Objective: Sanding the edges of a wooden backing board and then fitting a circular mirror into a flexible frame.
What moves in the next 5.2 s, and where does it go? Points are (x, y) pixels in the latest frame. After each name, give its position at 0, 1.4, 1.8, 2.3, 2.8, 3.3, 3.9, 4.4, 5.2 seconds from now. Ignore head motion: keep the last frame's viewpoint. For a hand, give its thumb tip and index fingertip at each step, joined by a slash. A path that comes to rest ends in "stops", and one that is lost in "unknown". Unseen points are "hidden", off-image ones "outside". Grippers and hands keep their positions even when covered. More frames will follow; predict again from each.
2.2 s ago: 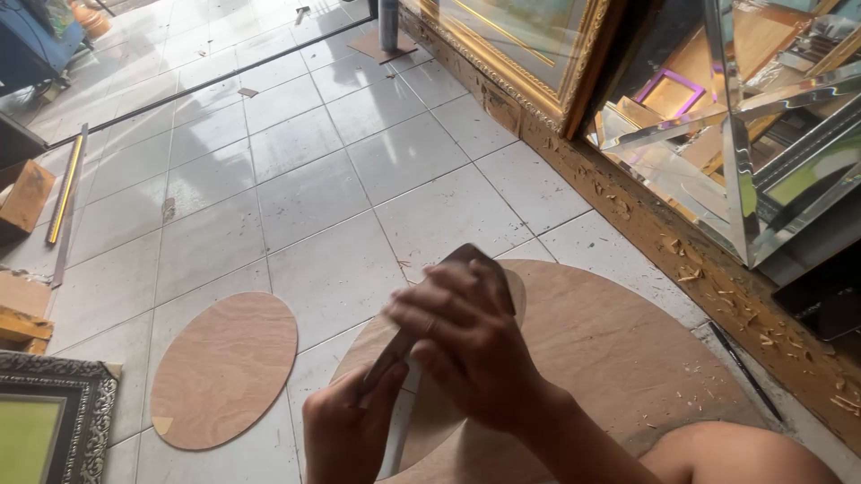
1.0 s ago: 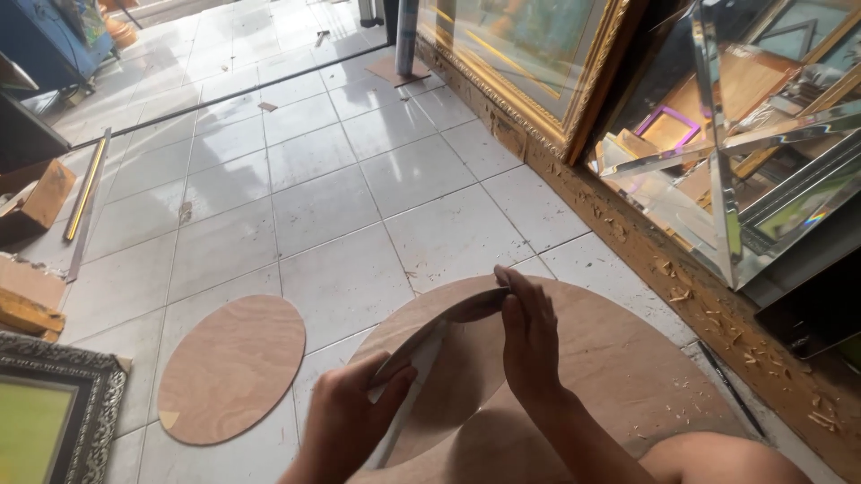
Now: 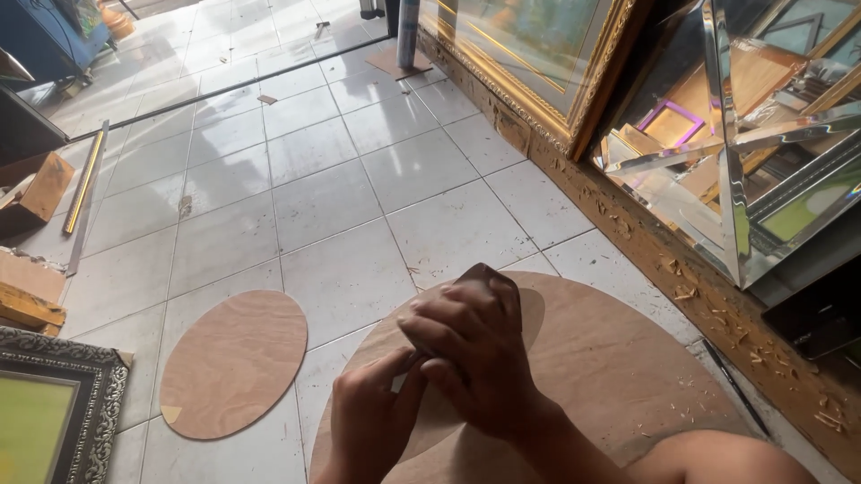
oval mirror with dark back: (447, 383) (449, 386) (444, 390) (451, 379) (453, 382) (454, 383) (465, 384) (464, 377) (457, 379)
piece of dark sandpaper: (487, 280) (491, 287) (480, 315) (495, 293) (500, 302) (502, 303) (512, 303) (516, 292) (503, 303)
left hand: (425, 365)/(426, 362) (427, 369)/(428, 364) (432, 365)/(429, 375) (422, 367)/(426, 366) (425, 369)/(422, 375) (429, 371)/(427, 378) (443, 370)/(444, 377) (443, 368)/(446, 376) (426, 368)/(419, 396)
right hand: (422, 361)/(402, 325) (437, 358)/(410, 328) (503, 320)/(481, 294) (514, 293)/(497, 263) (540, 295)/(512, 273) (540, 296)/(512, 273) (541, 300)/(517, 275) (522, 307)/(489, 283) (547, 291)/(518, 268)

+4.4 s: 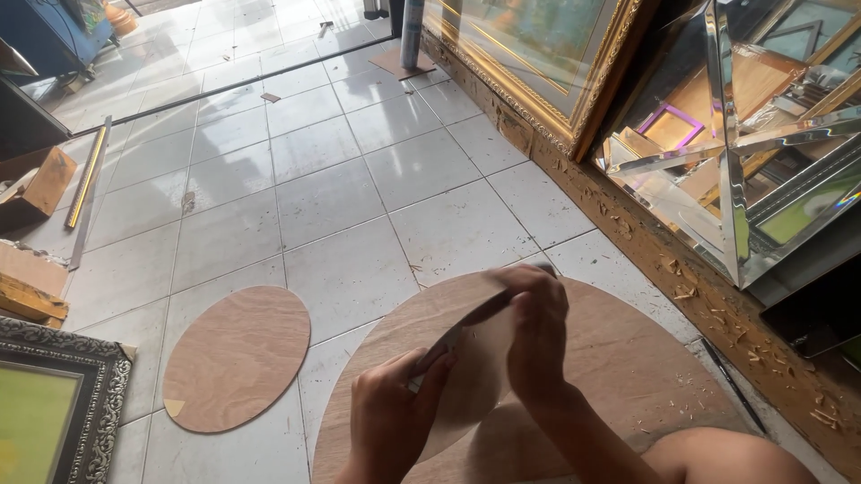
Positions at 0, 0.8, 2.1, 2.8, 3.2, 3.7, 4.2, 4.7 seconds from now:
piece of dark sandpaper: (518, 285) (504, 296) (519, 293) (512, 293) (500, 294) stops
left hand: (445, 361)/(447, 369) (428, 361)/(420, 388) (447, 365)/(452, 356) (433, 357)/(436, 357) (415, 358)/(417, 374) (417, 357)/(418, 361) (412, 354)/(415, 378) (419, 365)/(418, 380)
right hand: (525, 300)/(491, 276) (549, 285)/(519, 262) (556, 287)/(522, 266) (550, 287)/(523, 265) (541, 284)/(516, 263) (530, 288)/(514, 258) (532, 293)/(523, 262) (531, 297)/(518, 264)

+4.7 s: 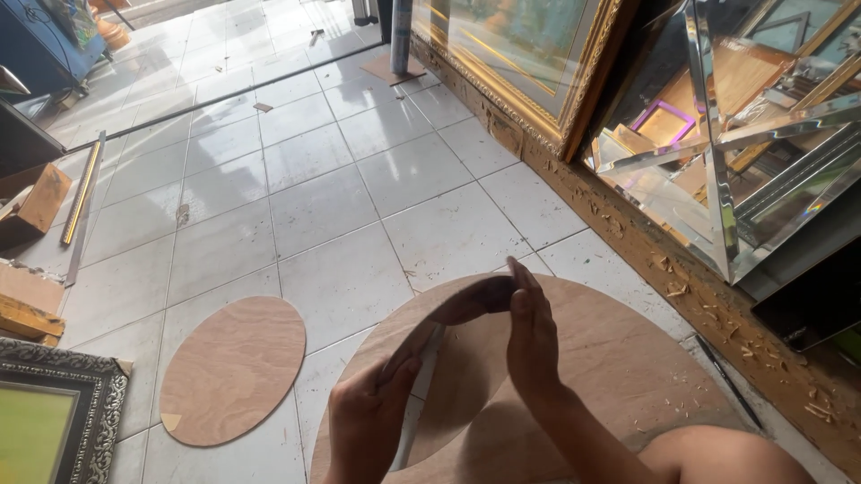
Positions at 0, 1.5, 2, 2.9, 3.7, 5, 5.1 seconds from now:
oval mirror with dark back: (451, 374) (463, 361) (458, 361) (439, 374) (440, 380) (442, 392) (448, 383)
piece of dark sandpaper: (495, 292) (531, 256) (505, 278) (485, 289) (496, 281) (480, 271) (490, 267)
left hand: (412, 366)/(412, 381) (430, 358)/(432, 354) (422, 356)/(424, 347) (388, 395)/(387, 381) (421, 363)/(424, 369) (424, 352)/(422, 368) (426, 349)/(421, 364)
right hand: (522, 295)/(509, 263) (515, 281)/(487, 249) (520, 287)/(504, 250) (511, 299)/(491, 269) (471, 329)/(440, 300) (437, 355)/(413, 315) (454, 347)/(435, 296)

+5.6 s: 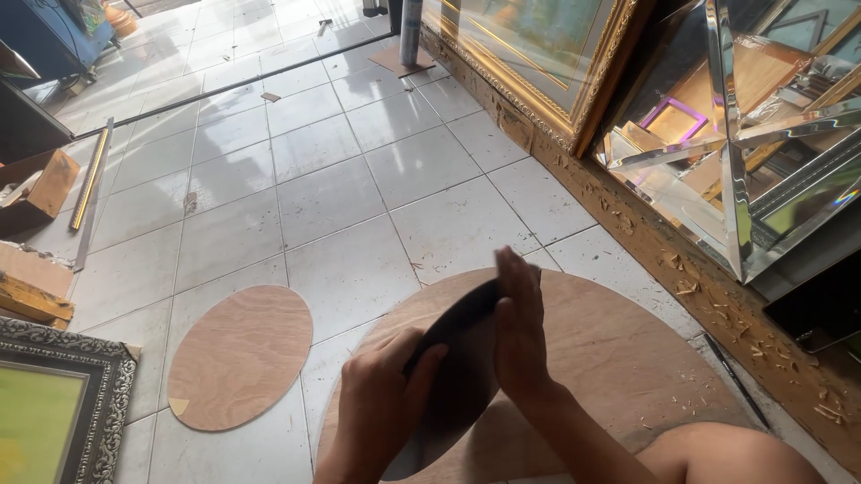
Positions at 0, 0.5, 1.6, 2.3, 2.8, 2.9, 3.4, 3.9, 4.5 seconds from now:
piece of dark sandpaper: (503, 269) (505, 276) (499, 273) (522, 259) (516, 271) (500, 275) (513, 274) (495, 271) (493, 263)
left hand: (435, 352)/(432, 357) (436, 354)/(428, 368) (437, 368)/(430, 385) (438, 363)/(442, 365) (410, 391)/(429, 366) (425, 377)/(431, 371) (442, 362)/(449, 353) (445, 366)/(448, 361) (437, 364)/(439, 365)
right hand: (507, 302)/(497, 256) (518, 305)/(499, 260) (457, 351)/(437, 302) (486, 318)/(473, 274) (483, 316)/(468, 279) (510, 293)/(492, 264) (514, 304)/(505, 260) (446, 358)/(422, 326) (448, 344)/(426, 308)

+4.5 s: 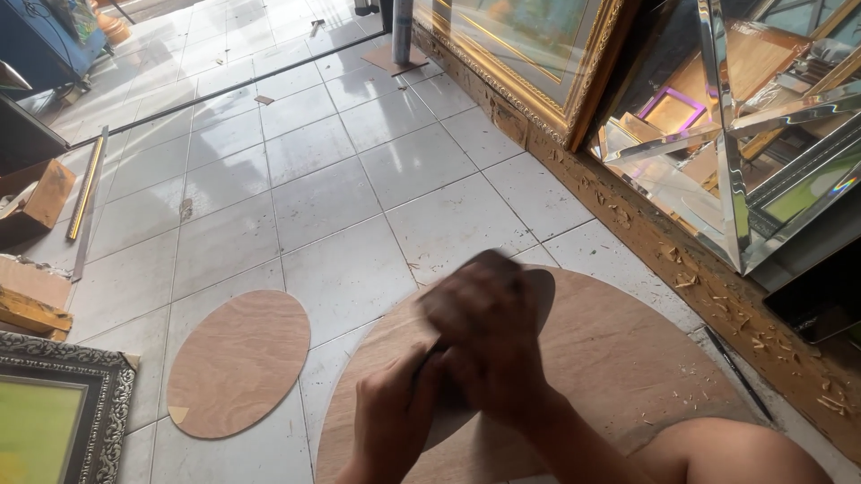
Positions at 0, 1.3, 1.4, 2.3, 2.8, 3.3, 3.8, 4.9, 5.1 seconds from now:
oval mirror with dark back: (460, 368) (468, 371) (458, 378) (459, 373) (473, 364) (456, 379) (463, 370) (468, 372) (483, 363)
piece of dark sandpaper: (490, 262) (518, 264) (526, 270) (494, 262) (491, 269) (509, 278) (525, 261) (525, 271) (542, 269)
left hand: (436, 364)/(439, 365) (440, 359)/(446, 364) (439, 361)/(443, 364) (439, 369)/(441, 369) (435, 368)/(438, 364) (443, 372)/(444, 371) (449, 365)/(446, 365) (453, 369)/(456, 362) (456, 371)/(457, 360)
right hand: (446, 344)/(424, 309) (518, 302)/(511, 255) (494, 316)/(485, 272) (457, 349)/(429, 315) (443, 362)/(414, 320) (484, 330)/(469, 284) (493, 326)/(475, 287) (480, 346)/(455, 320) (556, 294)/(535, 255)

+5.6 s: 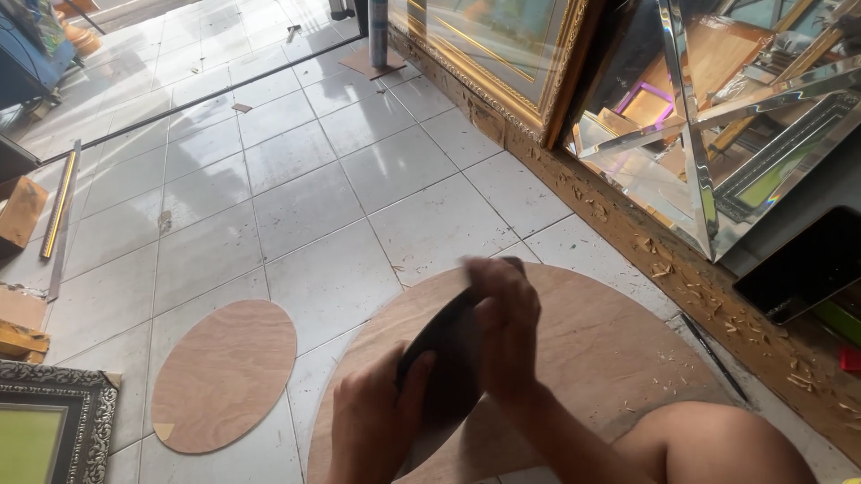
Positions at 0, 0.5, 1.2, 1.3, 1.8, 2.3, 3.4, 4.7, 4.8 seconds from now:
oval mirror with dark back: (447, 374) (448, 373) (437, 379) (436, 379) (439, 375) (424, 395) (434, 384) stops
piece of dark sandpaper: (504, 266) (494, 278) (498, 262) (500, 262) (485, 276) (462, 276) (488, 282) (493, 290) (500, 289)
left hand: (421, 360)/(422, 371) (418, 361)/(418, 375) (413, 361)/(410, 375) (413, 363)/(412, 371) (409, 359)/(408, 374) (410, 363)/(412, 370) (404, 362)/(408, 361) (412, 374)/(413, 385) (413, 378)/(417, 384)
right hand: (489, 299)/(463, 265) (511, 295)/(493, 260) (473, 313)/(447, 271) (475, 312)/(454, 273) (499, 300)/(483, 264) (419, 362)/(404, 318) (498, 291)/(489, 260) (507, 300)/(494, 271) (513, 301)/(505, 271)

